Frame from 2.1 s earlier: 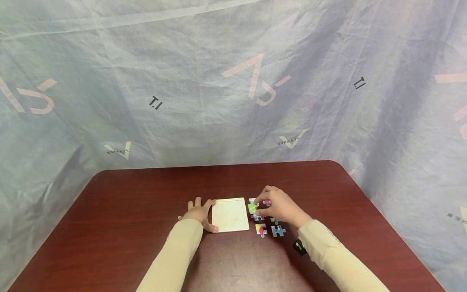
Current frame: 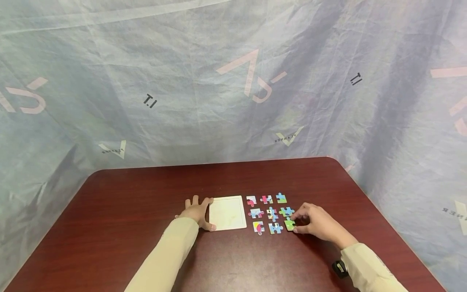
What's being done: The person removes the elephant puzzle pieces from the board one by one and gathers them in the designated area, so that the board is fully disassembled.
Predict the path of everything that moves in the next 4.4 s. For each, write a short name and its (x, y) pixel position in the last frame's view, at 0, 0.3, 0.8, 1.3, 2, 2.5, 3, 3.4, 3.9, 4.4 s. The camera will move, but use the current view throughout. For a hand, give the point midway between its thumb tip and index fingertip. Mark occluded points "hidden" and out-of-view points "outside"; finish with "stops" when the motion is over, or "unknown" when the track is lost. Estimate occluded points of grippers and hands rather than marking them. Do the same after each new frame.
left hand: (216, 214) (215, 214) (216, 214) (215, 213) (215, 213) (215, 214) (215, 214) (214, 207) (213, 187) unknown
right hand: (294, 226) (294, 227) (294, 228) (295, 224) (285, 216) (279, 212) (275, 205) (265, 191) (255, 178) (249, 171)

